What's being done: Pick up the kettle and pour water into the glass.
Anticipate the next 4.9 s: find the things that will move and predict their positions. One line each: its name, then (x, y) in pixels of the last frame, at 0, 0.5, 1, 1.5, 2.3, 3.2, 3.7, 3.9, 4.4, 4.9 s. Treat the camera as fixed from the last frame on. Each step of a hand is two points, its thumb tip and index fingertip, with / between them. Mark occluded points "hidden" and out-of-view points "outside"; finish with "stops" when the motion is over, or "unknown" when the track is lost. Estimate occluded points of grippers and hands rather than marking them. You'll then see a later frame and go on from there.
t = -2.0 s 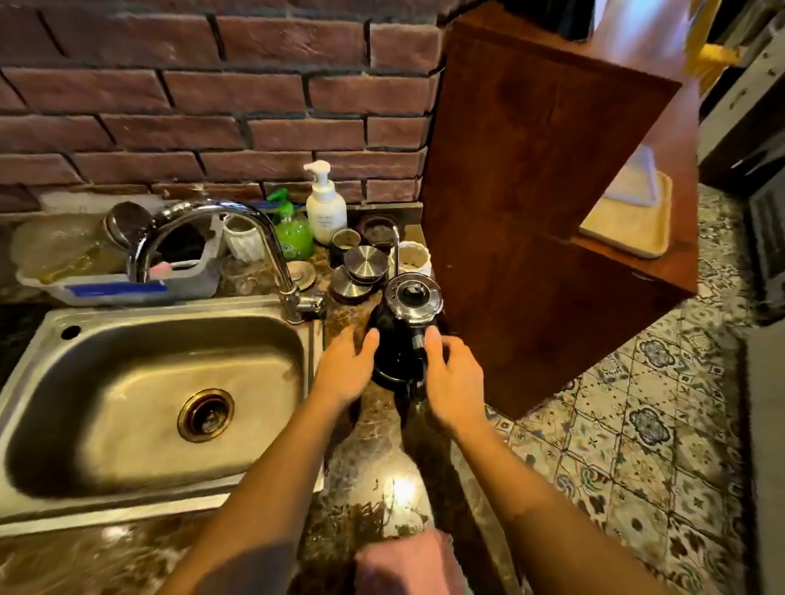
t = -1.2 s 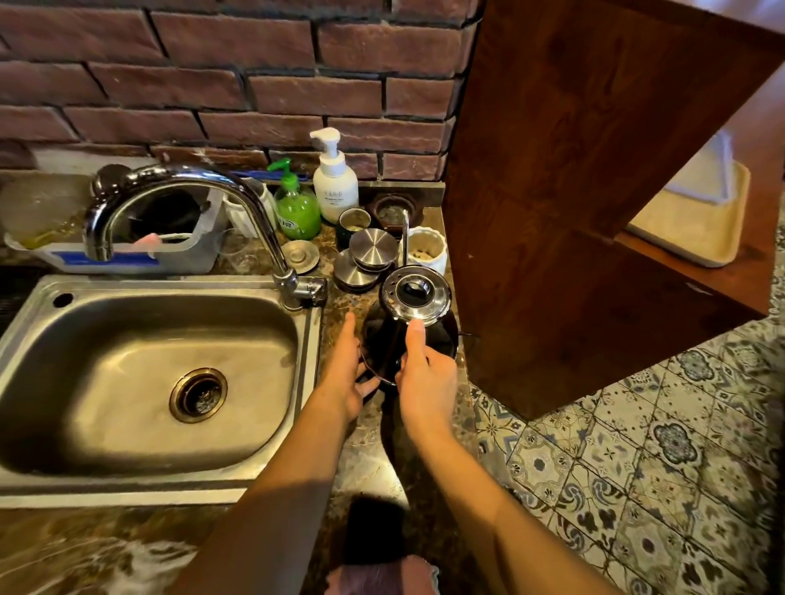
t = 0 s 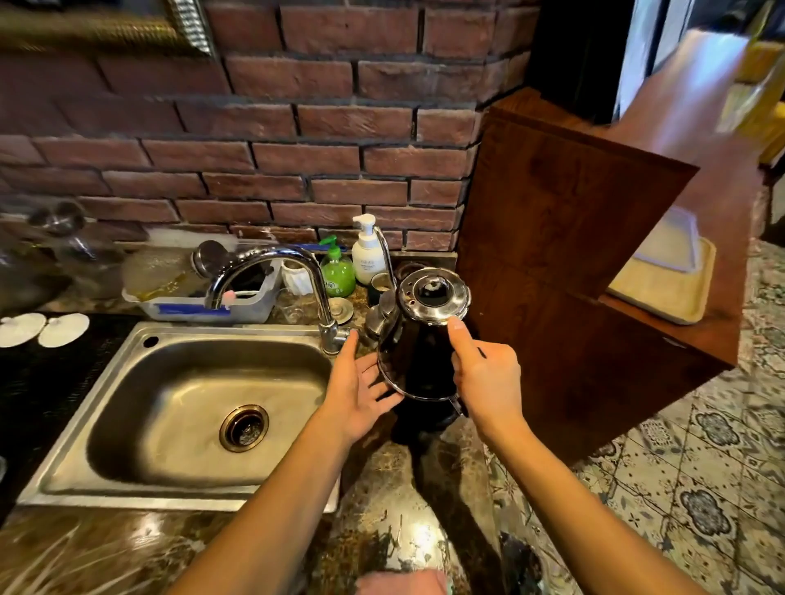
black gooseneck kettle: (424, 340) (421, 332) (333, 384) (62, 499) outside outside outside outside outside outside
left hand: (359, 331)/(394, 354) (336, 342)/(375, 367) (288, 388)/(320, 395) (85, 461)/(132, 477) outside outside outside outside outside outside
right hand: (452, 318)/(471, 379) (476, 294)/(488, 366) (370, 340)/(436, 442) (39, 485)/(152, 584) outside outside outside outside outside outside

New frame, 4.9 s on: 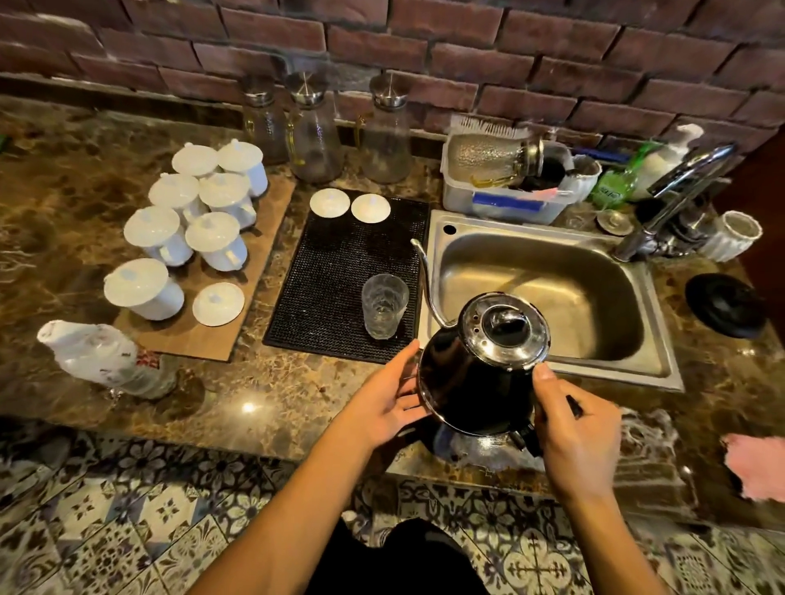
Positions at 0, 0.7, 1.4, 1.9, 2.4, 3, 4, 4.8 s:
black gooseneck kettle: (483, 367) (452, 375) (440, 403) (446, 402) (445, 395) (448, 392) (449, 383) (450, 361)
left hand: (423, 347)/(437, 367) (413, 354)/(426, 372) (411, 390)/(419, 407) (412, 401)/(431, 430) (418, 398)/(436, 427) (420, 396)/(445, 428) (424, 395)/(454, 425) (423, 385)/(469, 416)
right hand: (541, 368)/(536, 424) (491, 367)/(466, 385) (458, 369)/(448, 422) (455, 356)/(456, 420) (451, 344)/(454, 410) (448, 338)/(454, 401) (439, 320)/(458, 387) (438, 284)/(473, 347)

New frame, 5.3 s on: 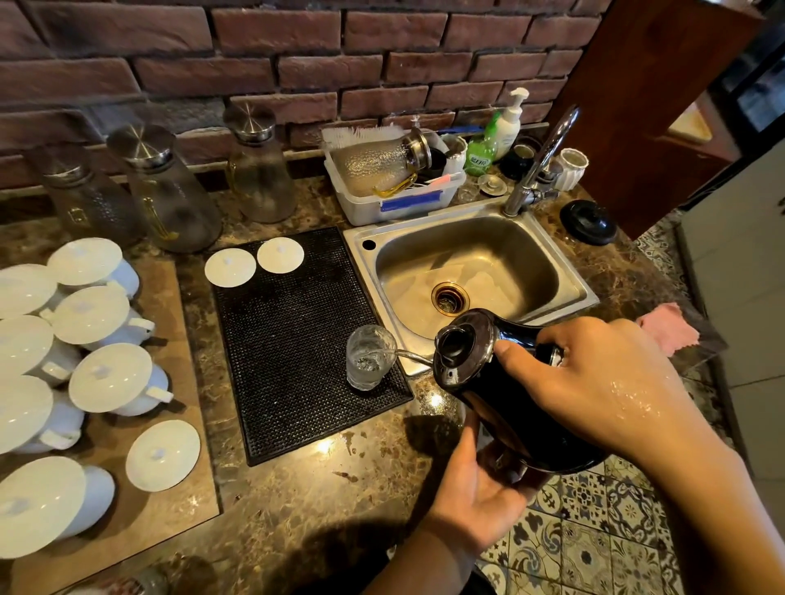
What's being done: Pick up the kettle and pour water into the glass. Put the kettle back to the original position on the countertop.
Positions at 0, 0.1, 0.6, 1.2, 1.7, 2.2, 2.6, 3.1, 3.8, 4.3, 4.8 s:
black gooseneck kettle: (518, 394) (517, 391) (516, 387) (523, 382) (530, 380) (509, 384) (493, 400) (488, 418) (476, 431) (499, 432) (617, 451)
left hand: (492, 416)/(533, 429) (495, 412)/(535, 425) (499, 410)/(540, 424) (506, 406)/(558, 427) (518, 407)/(565, 431) (498, 410)/(541, 426) (478, 422)/(514, 426) (452, 431)/(469, 443) (434, 418)/(437, 420) (450, 427)/(444, 418) (544, 444)/(540, 437)
right hand: (494, 337)/(541, 373) (490, 335)/(542, 372) (479, 328)/(515, 340) (480, 322)/(527, 339) (484, 317)/(527, 328) (473, 331)/(518, 351) (475, 353)/(521, 388) (509, 390)/(526, 433) (522, 431)/(516, 468) (563, 436)/(542, 473) (717, 472)/(713, 540)

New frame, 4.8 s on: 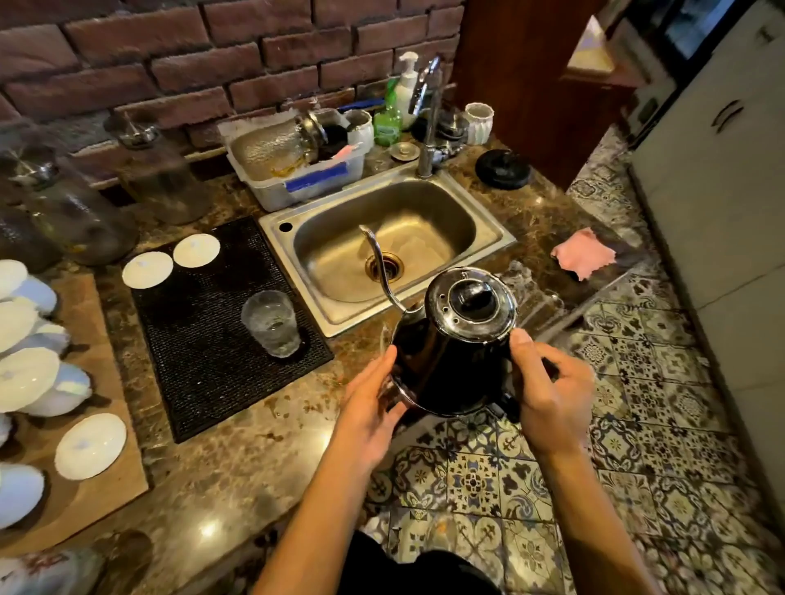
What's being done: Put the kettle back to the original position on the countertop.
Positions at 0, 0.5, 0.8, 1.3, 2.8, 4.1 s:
black gooseneck kettle: (455, 345) (637, 353) (743, 358) (784, 308) (688, 97) (552, 114)
left hand: (402, 356)/(410, 354) (541, 352)/(545, 361) (625, 354)/(637, 368) (681, 310)/(666, 317) (624, 130)/(629, 136) (502, 131)/(508, 140)
right hand: (515, 336)/(523, 397) (724, 346)/(720, 414) outside outside (736, 64)/(742, 106) (569, 108)/(574, 127)

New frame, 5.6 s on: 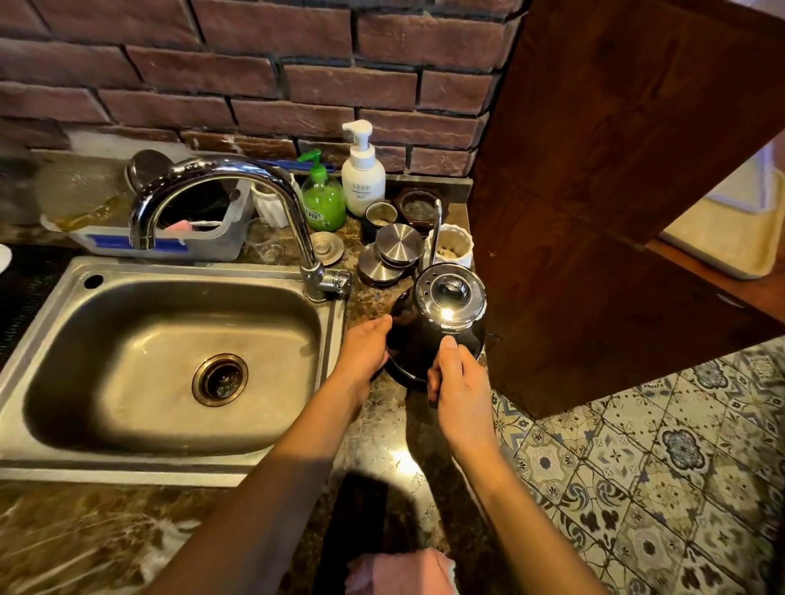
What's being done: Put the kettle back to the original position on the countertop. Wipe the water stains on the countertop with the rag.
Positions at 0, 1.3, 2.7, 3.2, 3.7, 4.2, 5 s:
pink rag: (400, 574) (400, 574) outside outside outside outside outside
left hand: (387, 319)/(404, 320) (413, 529)/(405, 515) outside outside outside outside/(44, 573) outside
right hand: (447, 337)/(435, 375) (427, 422)/(445, 399) outside outside outside outside outside

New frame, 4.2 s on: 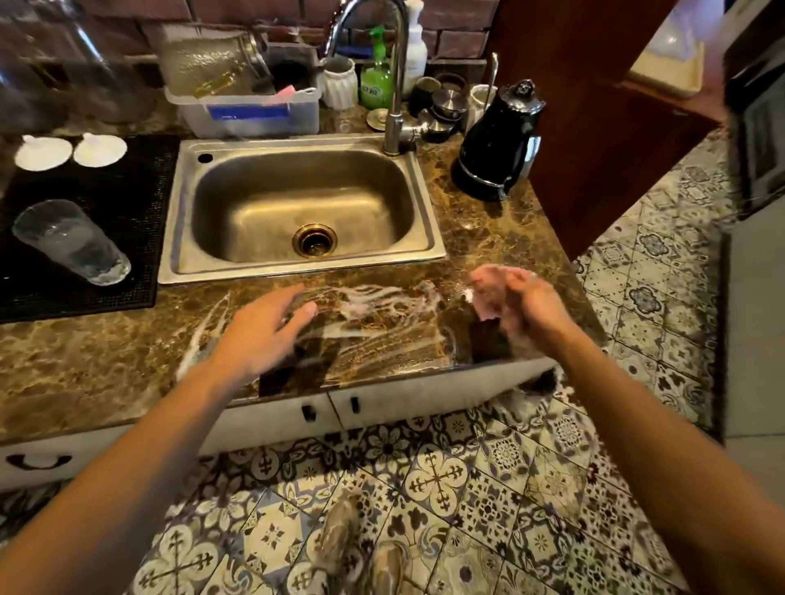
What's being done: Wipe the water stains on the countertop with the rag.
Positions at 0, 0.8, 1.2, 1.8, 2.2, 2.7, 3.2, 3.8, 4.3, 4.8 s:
pink rag: (497, 292) (482, 324) (420, 341) (464, 340) (449, 329) (363, 334) (473, 274) (309, 304) (507, 292) (388, 303)
left hand: (313, 306)/(303, 287) (182, 392)/(164, 335) (201, 404)/(168, 339) (188, 373)/(172, 327) (189, 376)/(170, 330) (188, 372)/(171, 329) (190, 381)/(174, 335) (190, 375)/(170, 328) stops
right hand: (509, 274)/(480, 275) (461, 336)/(475, 322) (400, 352)/(416, 327) (452, 340)/(459, 344) (425, 341)/(443, 320) (380, 329)/(362, 331) (477, 278)/(472, 285) (313, 296)/(297, 291) (529, 282)/(506, 279) (384, 308)/(389, 299)

